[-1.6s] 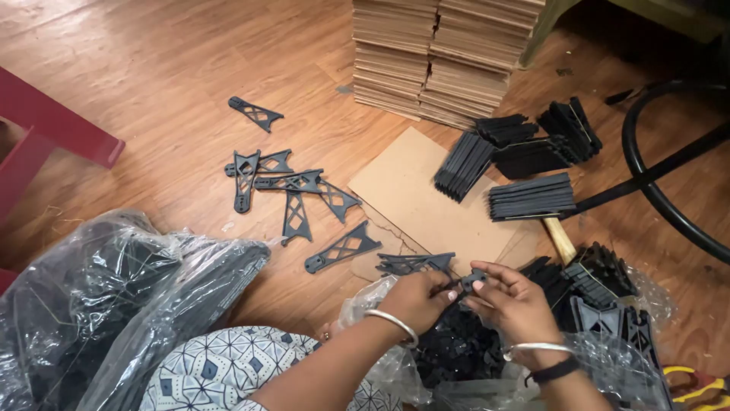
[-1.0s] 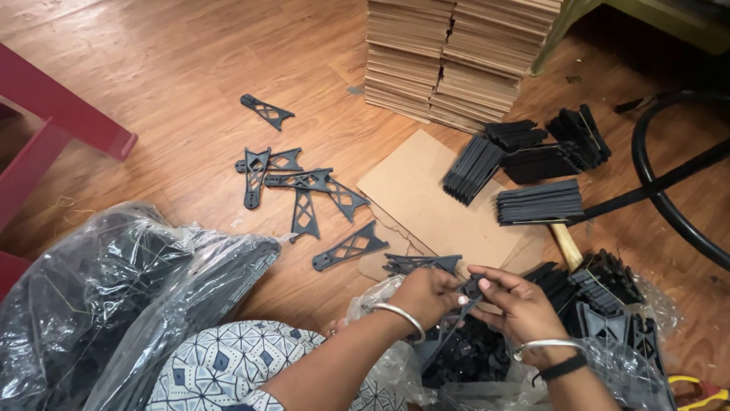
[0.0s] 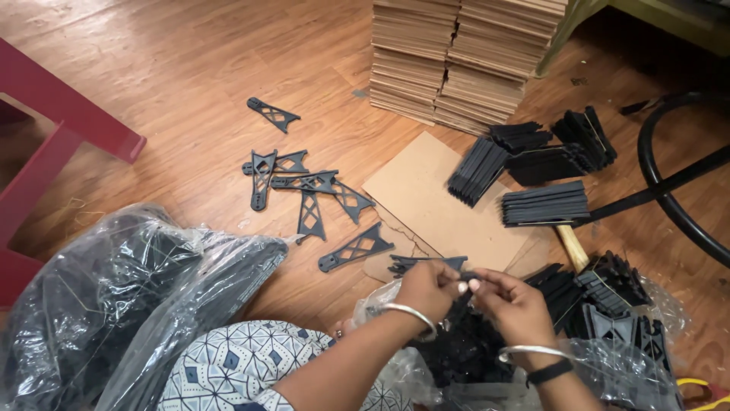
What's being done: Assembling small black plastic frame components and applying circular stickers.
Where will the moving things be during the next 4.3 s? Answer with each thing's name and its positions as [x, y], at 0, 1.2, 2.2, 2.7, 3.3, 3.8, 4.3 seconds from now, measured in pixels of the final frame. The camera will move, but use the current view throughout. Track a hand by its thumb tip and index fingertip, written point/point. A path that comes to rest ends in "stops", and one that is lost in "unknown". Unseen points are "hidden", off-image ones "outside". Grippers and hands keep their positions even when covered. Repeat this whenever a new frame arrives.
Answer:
black plastic lattice frame piece: [454, 306] [223, 165] stops
black plastic lattice frame piece: [427, 264] [434, 269] [453, 246] [411, 281] [437, 323] [436, 332] [430, 332]
right hand: [476, 287]/[472, 276] [448, 284]/[465, 243] [480, 277]/[487, 271] [435, 348]/[442, 332] [480, 276]/[476, 253] [462, 286]/[452, 272] [465, 297]/[456, 283]

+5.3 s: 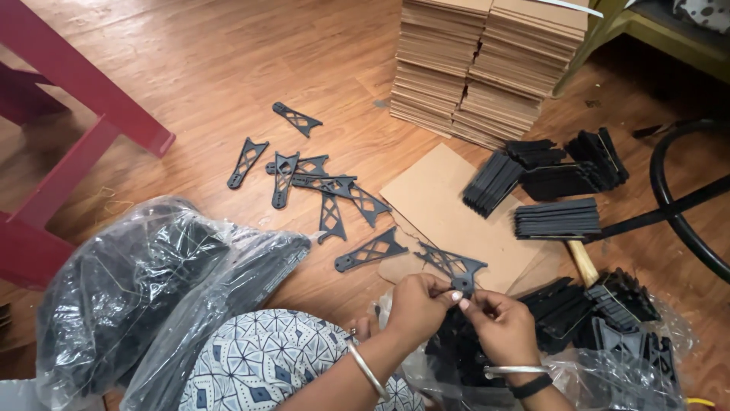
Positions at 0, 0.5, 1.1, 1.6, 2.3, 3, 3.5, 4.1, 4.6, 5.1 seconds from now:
black plastic lattice frame piece: [453, 311] [451, 323] [448, 335] [434, 326] [356, 168] stops
black plastic lattice frame piece: [449, 263] [449, 263] [449, 263] [449, 263] [442, 264] [447, 288] [446, 305] [464, 313] [453, 315] [459, 309]
left hand: [454, 295]/[448, 293] [454, 320]/[437, 320] [452, 326]/[438, 323] [441, 281]/[420, 292] [443, 251]/[439, 253] [436, 246]/[461, 261] [449, 261]/[459, 271] [467, 277]/[476, 289] [470, 283]/[471, 286] [473, 279]/[467, 281]
right hand: [465, 303]/[469, 307] [466, 310]/[464, 319] [460, 317]/[461, 323] [456, 298]/[460, 301] [441, 293]/[465, 274] [462, 361]/[457, 339] [487, 320]/[478, 306] [489, 271]/[472, 266] [481, 281]/[467, 272] [480, 273]/[479, 269]

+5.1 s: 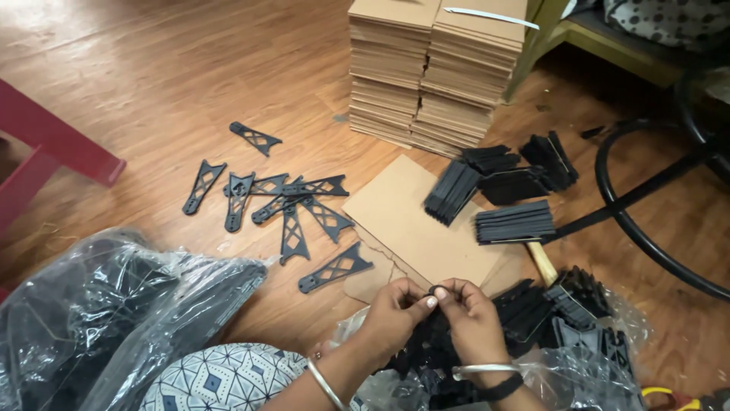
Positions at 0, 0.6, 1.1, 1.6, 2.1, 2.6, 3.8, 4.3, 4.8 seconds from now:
black plastic lattice frame piece: [429, 325] [436, 315] [435, 311] [340, 237] [298, 222] stops
bundle of black plastic frame pieces: [521, 313] [521, 313] [521, 313] [518, 324] [493, 284] [428, 279] [358, 264] [361, 256] [387, 250]
bundle of black plastic frame pieces: [579, 298] [579, 298] [579, 298] [579, 298] [550, 261] [534, 247] stops
left hand: [434, 300]/[428, 303] [426, 293]/[424, 296] [428, 285]/[428, 282] [334, 226]/[333, 225] [431, 283]/[407, 275] [435, 281]/[424, 268] [365, 248]/[356, 242] [369, 240]/[334, 239] [412, 274]/[378, 211]
right hand: [441, 293]/[439, 288] [438, 297]/[437, 304] [439, 303]/[435, 303] [508, 306]/[517, 313] [491, 300]/[518, 290] [470, 300]/[460, 295] unknown

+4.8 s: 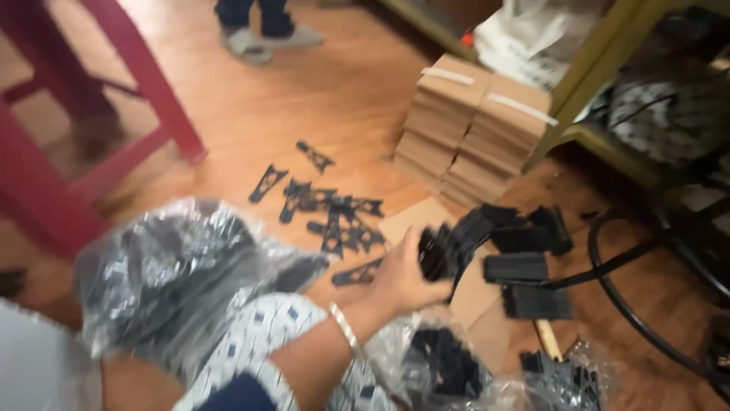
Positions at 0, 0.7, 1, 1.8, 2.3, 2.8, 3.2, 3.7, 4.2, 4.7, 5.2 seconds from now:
bundle of black plastic frame pieces: [440, 253] [492, 295] [483, 295] [479, 317] [470, 325] [463, 335] [457, 332] [457, 331] [452, 335] [449, 343] [455, 335]
left hand: [449, 283]/[428, 229] [491, 320]/[493, 289] [484, 313]/[487, 285] [467, 329]/[485, 307] [463, 340]/[477, 317] [446, 352]/[468, 327] [441, 350]/[459, 326] [444, 353]/[454, 330] [439, 347]/[455, 330] [435, 352]/[452, 337] [440, 349]/[451, 330]
right hand: [655, 341]/[647, 320] [476, 328]/[486, 282] [501, 310]/[505, 292] [478, 342]/[479, 317] [467, 345]/[469, 329] [472, 341]/[467, 339] [471, 344]/[468, 337] [462, 342]/[465, 333] [456, 342]/[458, 333] [456, 352]/[456, 346] [449, 344]/[460, 346]

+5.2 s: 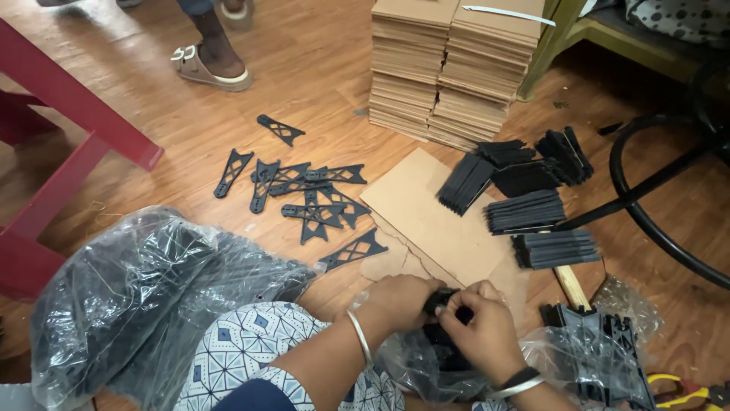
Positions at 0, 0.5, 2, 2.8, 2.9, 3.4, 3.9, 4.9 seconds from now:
bundle of black plastic frame pieces: [443, 305] [449, 303] [464, 290] [451, 277] [455, 277] [452, 280] [449, 270] [435, 262]
yellow-handled scissors: [688, 394] [688, 394] [688, 394] [688, 394] [688, 394] [721, 388] outside [476, 296]
left hand: [432, 319]/[442, 295] [445, 319]/[444, 297] [448, 292]/[444, 285] [435, 267]/[429, 264] [437, 267]/[429, 265] [436, 286]/[430, 280] [433, 255]/[428, 255] [423, 254]/[423, 254]
right hand: [440, 313]/[453, 313] [453, 313]/[465, 310] [481, 291]/[497, 281] [649, 277]/[652, 270] [720, 296]/[718, 294] [657, 407]/[666, 410] outside/[726, 374] [493, 300]/[484, 297]

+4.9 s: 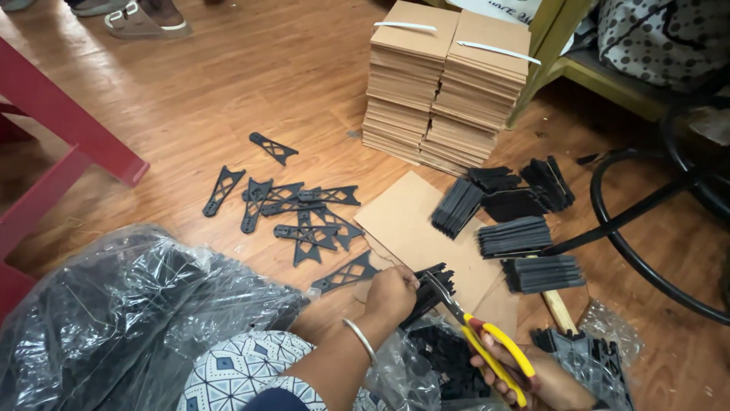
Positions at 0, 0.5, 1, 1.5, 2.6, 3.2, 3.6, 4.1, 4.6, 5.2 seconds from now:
bundle of black plastic frame pieces: [425, 291] [427, 291] [430, 293] [432, 295] [434, 299] [437, 301] [445, 302] [436, 312] [464, 287] [470, 289]
left hand: [414, 282]/[414, 283] [413, 283]/[416, 284] [413, 287]/[417, 288] [414, 287]/[419, 289] [417, 291]/[422, 292] [425, 293]/[427, 292] [431, 299]/[429, 297] [430, 297]/[427, 294] [383, 248]/[382, 245] [377, 267]/[356, 261]
right hand: [485, 332]/[474, 328] [482, 337]/[474, 344] [483, 338]/[476, 366] [475, 331]/[470, 367] [471, 331]/[471, 356] [690, 387]/[690, 353] [475, 310]/[464, 258] [459, 318]/[442, 295] [484, 312]/[486, 284] [494, 300]/[489, 276]

